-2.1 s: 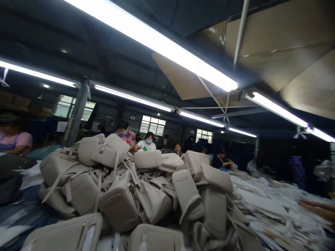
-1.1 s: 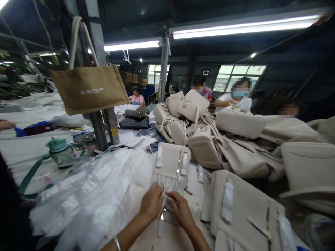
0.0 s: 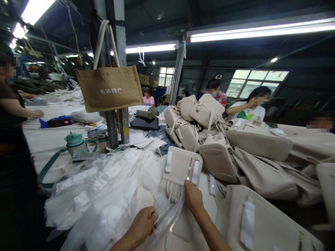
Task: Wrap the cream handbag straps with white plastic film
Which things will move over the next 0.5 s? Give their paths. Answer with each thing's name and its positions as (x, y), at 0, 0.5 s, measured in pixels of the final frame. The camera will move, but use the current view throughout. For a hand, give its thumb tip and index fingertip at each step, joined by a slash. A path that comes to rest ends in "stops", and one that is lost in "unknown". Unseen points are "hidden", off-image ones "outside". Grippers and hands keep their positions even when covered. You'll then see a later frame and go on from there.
white plastic film sleeve: (169, 215) (162, 217)
left hand: (157, 215)/(157, 222) (156, 209)/(156, 215)
right hand: (188, 189)/(184, 187) (168, 203)/(167, 203)

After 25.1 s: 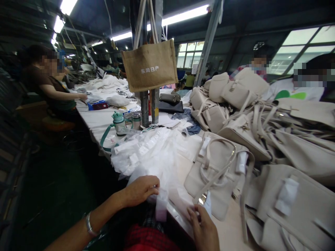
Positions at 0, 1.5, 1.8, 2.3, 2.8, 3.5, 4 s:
white plastic film sleeve: (162, 202) hidden hidden (185, 213) (172, 198) (183, 201) (184, 204)

